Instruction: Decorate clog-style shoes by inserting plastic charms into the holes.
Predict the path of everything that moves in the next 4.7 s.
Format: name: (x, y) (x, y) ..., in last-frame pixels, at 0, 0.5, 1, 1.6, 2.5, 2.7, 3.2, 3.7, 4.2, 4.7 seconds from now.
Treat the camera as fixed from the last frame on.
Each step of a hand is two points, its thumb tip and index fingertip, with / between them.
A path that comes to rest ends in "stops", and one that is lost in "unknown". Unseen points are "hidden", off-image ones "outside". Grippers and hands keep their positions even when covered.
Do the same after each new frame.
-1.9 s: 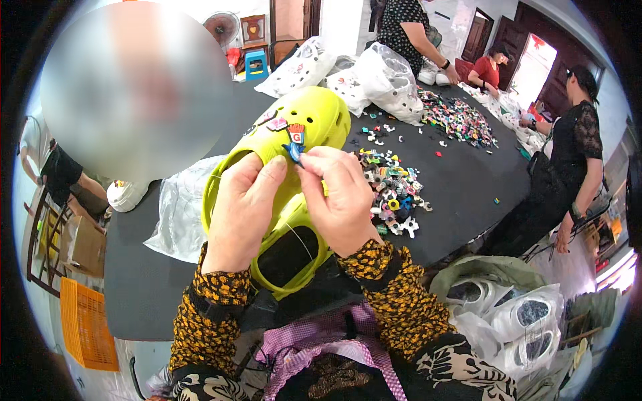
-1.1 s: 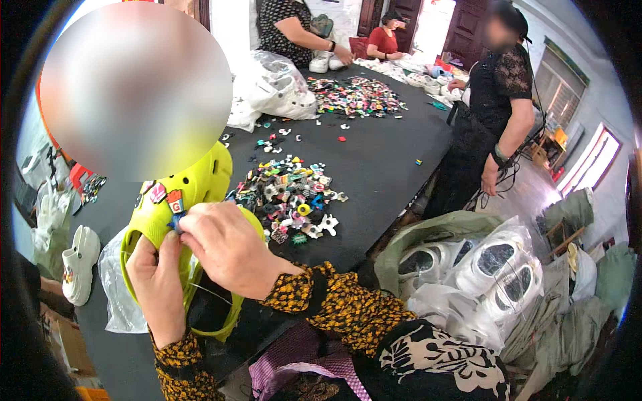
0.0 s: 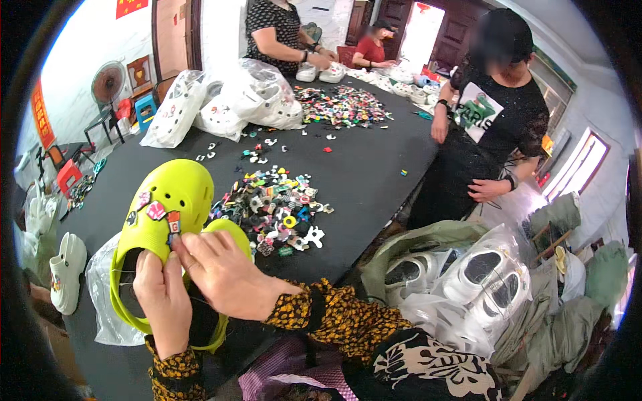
lime green clog: (162, 226) (153, 233) (153, 227) (154, 260) (148, 249) (181, 219) (231, 187) (246, 176) stops
lime green clog: (219, 281) (219, 281) (219, 281) (219, 281) (199, 289) (229, 256) (262, 236) (289, 212) stops
blue shoe charm: (172, 242) (164, 237) (157, 233) (253, 177) stops
empty translucent plastic bag: (108, 296) (108, 296) (108, 296) (108, 296) (130, 305) (133, 305) (156, 270) (174, 285) (177, 242) (173, 259)
left hand: (168, 260)/(168, 261) (176, 256)/(174, 259) (150, 245)/(146, 257) (116, 287)/(114, 275) (88, 322)/(88, 317) (68, 320)/(63, 306) (163, 326)/(171, 302) (192, 349)/(191, 322) (182, 338)/(194, 318) (184, 334)/(173, 301)
right hand: (195, 274)/(180, 241) (193, 269)/(182, 243) (211, 252)/(194, 237) (201, 258)/(186, 248) (183, 237)/(184, 234) (218, 207)/(217, 203) (259, 197)/(253, 192) (236, 231)/(234, 208) (223, 333)/(165, 305) (214, 281)/(189, 260)

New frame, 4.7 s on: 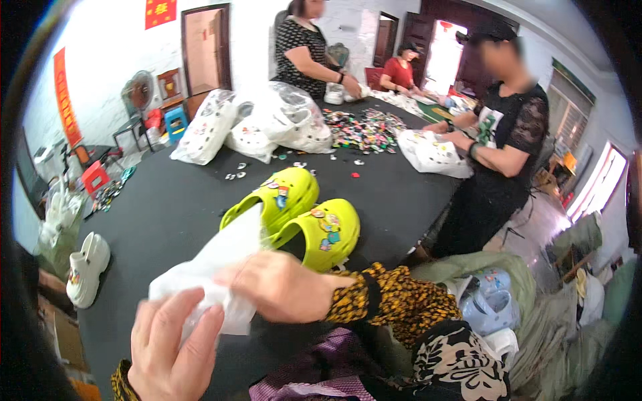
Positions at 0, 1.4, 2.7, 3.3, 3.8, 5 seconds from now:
lime green clog: (275, 198) (275, 198) (270, 207) (284, 196) (290, 197) hidden
lime green clog: (316, 236) (316, 236) (301, 257) (299, 251) (306, 248) hidden
empty translucent plastic bag: (211, 276) (202, 257) (231, 201) (253, 205) (252, 221) (248, 215)
left hand: (211, 340)/(206, 311) (210, 299)/(205, 271) (207, 205)/(213, 190) (244, 227)/(245, 220) (248, 215)/(247, 218) (240, 209)/(231, 183)
right hand: (242, 295)/(221, 274) (229, 298)/(219, 226) (294, 209)/(289, 191) (294, 228)/(290, 216) (287, 233)/(284, 220) unknown

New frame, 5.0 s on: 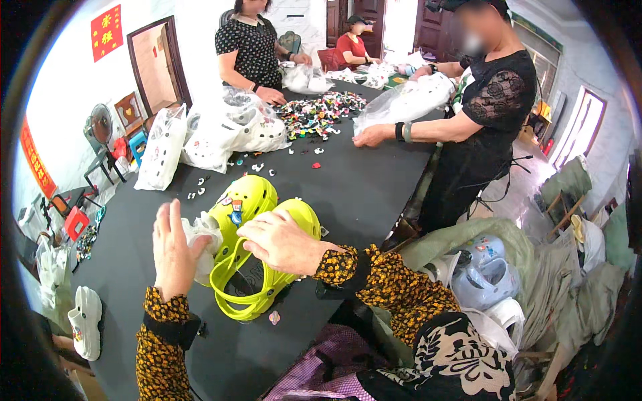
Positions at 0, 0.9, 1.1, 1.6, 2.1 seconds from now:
empty translucent plastic bag: (204, 241) (224, 229) (218, 229) (199, 247) (208, 241)
left hand: (199, 234)/(181, 210) (247, 248)/(227, 244) (233, 249)/(223, 238) (176, 284)/(168, 264) (97, 349)/(94, 320)

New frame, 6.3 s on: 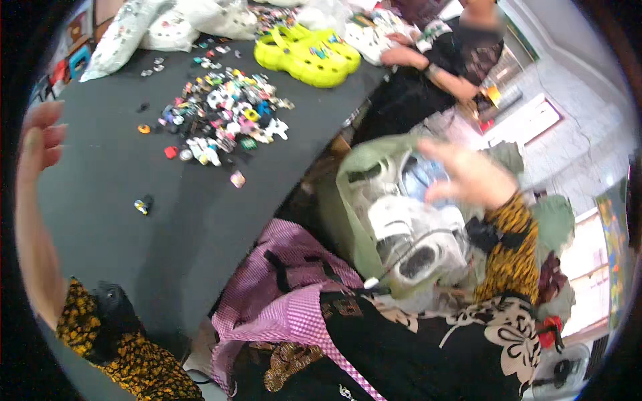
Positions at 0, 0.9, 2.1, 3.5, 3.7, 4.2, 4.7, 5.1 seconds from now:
bagged pair of white clogs: (416, 241) (415, 237) (468, 168) (93, 207) (83, 216) (115, 177) (118, 169) (112, 185)
right hand: (434, 195)/(428, 146) (426, 206)/(424, 205) (530, 157)/(528, 153) (159, 86)/(153, 84) (152, 108)/(145, 111) (174, 147)/(159, 143) (118, 189)/(102, 190) (147, 156)/(132, 166)

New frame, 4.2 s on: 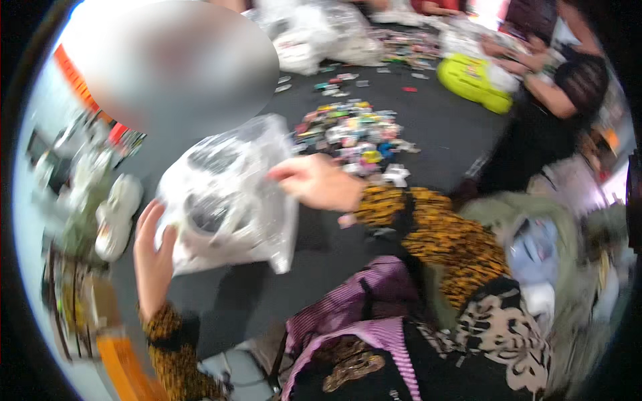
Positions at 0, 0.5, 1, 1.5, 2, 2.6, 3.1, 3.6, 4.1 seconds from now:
bagged pair of white clogs: (226, 198) (280, 196) (261, 199) (390, 138) stops
black cable: hidden hidden hidden hidden (555, 150) (555, 150) (555, 150) (532, 158) (532, 118)
left hand: (165, 231)/(158, 210) (225, 233)/(213, 209) (191, 238)/(191, 230) (215, 213)/(198, 196) (315, 162)/(305, 144) (357, 149)/(359, 132) (356, 145)/(362, 132) (446, 148)/(447, 143) (520, 156)/(517, 130)
right hand: (282, 187)/(269, 179) (226, 216)/(212, 214) (255, 197)/(241, 204) (545, 148)/(542, 145) (544, 185)/(544, 185) (535, 170)/(543, 168) (550, 167)/(559, 159) (527, 155)/(523, 159) (544, 111)/(537, 109)

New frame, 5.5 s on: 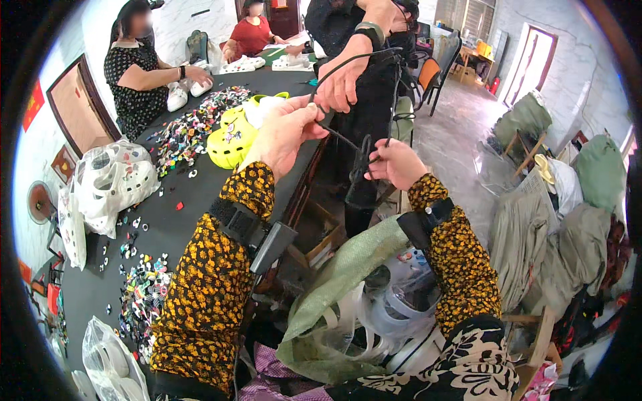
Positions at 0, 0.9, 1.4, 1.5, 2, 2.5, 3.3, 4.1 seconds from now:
black cable: (359, 150) (355, 146) (345, 142) (338, 144) (316, 114) (340, 141) (415, 163) (408, 163)
left hand: (315, 107)/(322, 100) (344, 152)/(344, 157) (340, 145)/(337, 154) (330, 141)/(328, 150) (301, 119)/(305, 120) (306, 108)/(307, 109) (272, 219)/(275, 214) (255, 228)/(259, 224)
right hand: (380, 148)/(378, 144) (368, 135)/(363, 128) (350, 145)/(339, 140) (345, 156)/(337, 148) (365, 161)/(363, 151) (314, 178)/(331, 116) (424, 123)/(422, 120) (437, 133)/(442, 121)

